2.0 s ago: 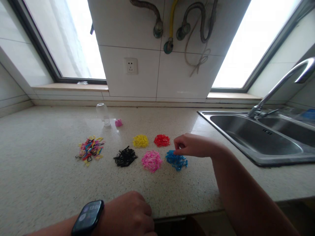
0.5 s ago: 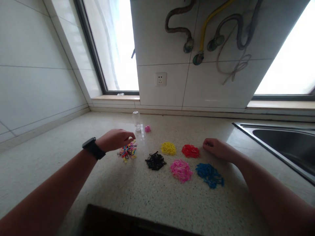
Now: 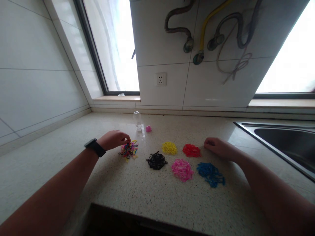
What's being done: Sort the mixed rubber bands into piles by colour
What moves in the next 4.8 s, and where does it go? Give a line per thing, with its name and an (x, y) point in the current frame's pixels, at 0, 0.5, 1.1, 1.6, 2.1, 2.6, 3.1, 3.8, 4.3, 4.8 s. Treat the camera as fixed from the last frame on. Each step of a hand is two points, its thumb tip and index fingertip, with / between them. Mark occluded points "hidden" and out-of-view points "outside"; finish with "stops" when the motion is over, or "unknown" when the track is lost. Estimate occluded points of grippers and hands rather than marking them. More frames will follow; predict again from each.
red rubber band: (129, 142) (131, 137) (156, 140) (174, 156) (180, 158) (183, 160) (181, 160) (183, 169) (193, 152) hidden
left hand: (129, 141)/(130, 142) (128, 136)/(129, 136) (150, 143)/(152, 142) (170, 155)/(172, 160) (175, 156)/(177, 162) (180, 164)/(178, 167) (181, 168)/(177, 169) (183, 172)/(177, 171) (194, 153)/(189, 154) (196, 154)/(188, 154)

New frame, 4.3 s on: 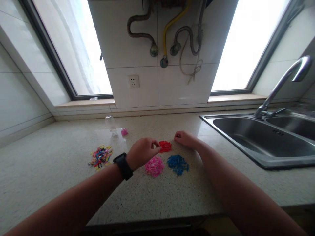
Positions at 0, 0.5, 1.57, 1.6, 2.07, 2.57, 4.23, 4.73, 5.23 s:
left hand: (162, 148)/(159, 150) (166, 149)/(160, 150) (165, 216)/(159, 215) (166, 216)/(159, 216) (164, 220)/(157, 215) (162, 215)/(159, 213) unknown
right hand: (175, 139)/(175, 140) (175, 138)/(175, 140) (175, 139)/(176, 141) (175, 139)/(176, 140) (174, 139)/(176, 141) (174, 139)/(176, 141) (103, 149)/(105, 149) (102, 151)/(104, 150) (102, 150)/(102, 149)

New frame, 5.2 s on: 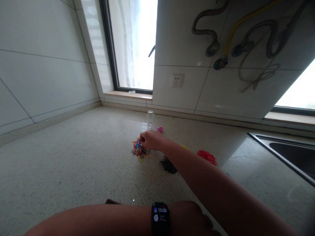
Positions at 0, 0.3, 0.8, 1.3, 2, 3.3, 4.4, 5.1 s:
blue rubber band: (140, 142) (141, 139) (178, 140) (224, 147) (228, 154) (227, 157) (236, 188) hidden
right hand: (143, 143)/(142, 142) (143, 142)/(143, 141) (178, 144)/(180, 142) (225, 154)/(227, 152) (231, 157)/(232, 154) (231, 157)/(228, 156) (239, 191)/(237, 189) (225, 164)/(226, 174)

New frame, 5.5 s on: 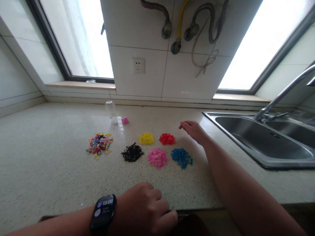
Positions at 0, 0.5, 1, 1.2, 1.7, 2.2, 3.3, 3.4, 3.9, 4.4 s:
yellow rubber band: hidden hidden hidden hidden hidden (109, 125) (142, 131) (143, 131) (146, 136) (146, 137)
left hand: (170, 222)/(166, 219) (169, 219)/(166, 216) (121, 131)/(124, 130) (100, 127)/(102, 128) (99, 133)/(99, 133) (108, 124)/(109, 125) (140, 128)/(140, 133) (140, 127)/(140, 133) (145, 132)/(143, 140) (146, 133)/(143, 143)

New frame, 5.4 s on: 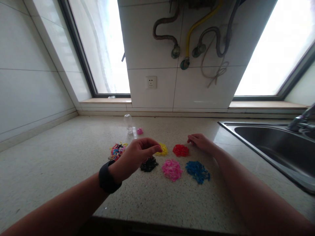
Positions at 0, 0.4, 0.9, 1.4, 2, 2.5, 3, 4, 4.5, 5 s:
yellow rubber band: (162, 151) (156, 144) (155, 149) hidden hidden hidden hidden hidden hidden hidden
left hand: (160, 148)/(160, 150) (155, 143)/(154, 144) (154, 147)/(153, 148) (151, 145)/(152, 144) (185, 222)/(190, 215) (187, 224)/(186, 217) outside unknown
right hand: (188, 136)/(188, 143) (187, 137)/(187, 144) (186, 137)/(187, 144) (186, 137)/(187, 144) (187, 137)/(188, 144) (187, 138)/(188, 144) (185, 136)/(183, 139) (123, 145)/(126, 144) (124, 145)/(125, 145) (131, 148)/(131, 147)

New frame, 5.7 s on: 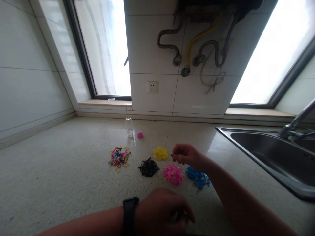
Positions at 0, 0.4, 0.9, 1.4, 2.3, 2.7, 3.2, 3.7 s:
black rubber band: (172, 155) (173, 164) (171, 169) (171, 168) (170, 163) (162, 153) (157, 152) (161, 154)
left hand: (184, 220)/(190, 222) (171, 172)/(168, 164) (170, 173)/(170, 170) (169, 169)/(169, 168) (167, 165)/(165, 168) (159, 155)/(158, 159) (156, 150)/(152, 154) (159, 151)/(154, 157)
right hand: (173, 158)/(173, 157) (175, 166)/(176, 166) (173, 172)/(174, 171) (173, 169)/(174, 169) (178, 160)/(179, 159) (178, 154)/(180, 155) (178, 151)/(179, 154) (179, 144)/(176, 148)

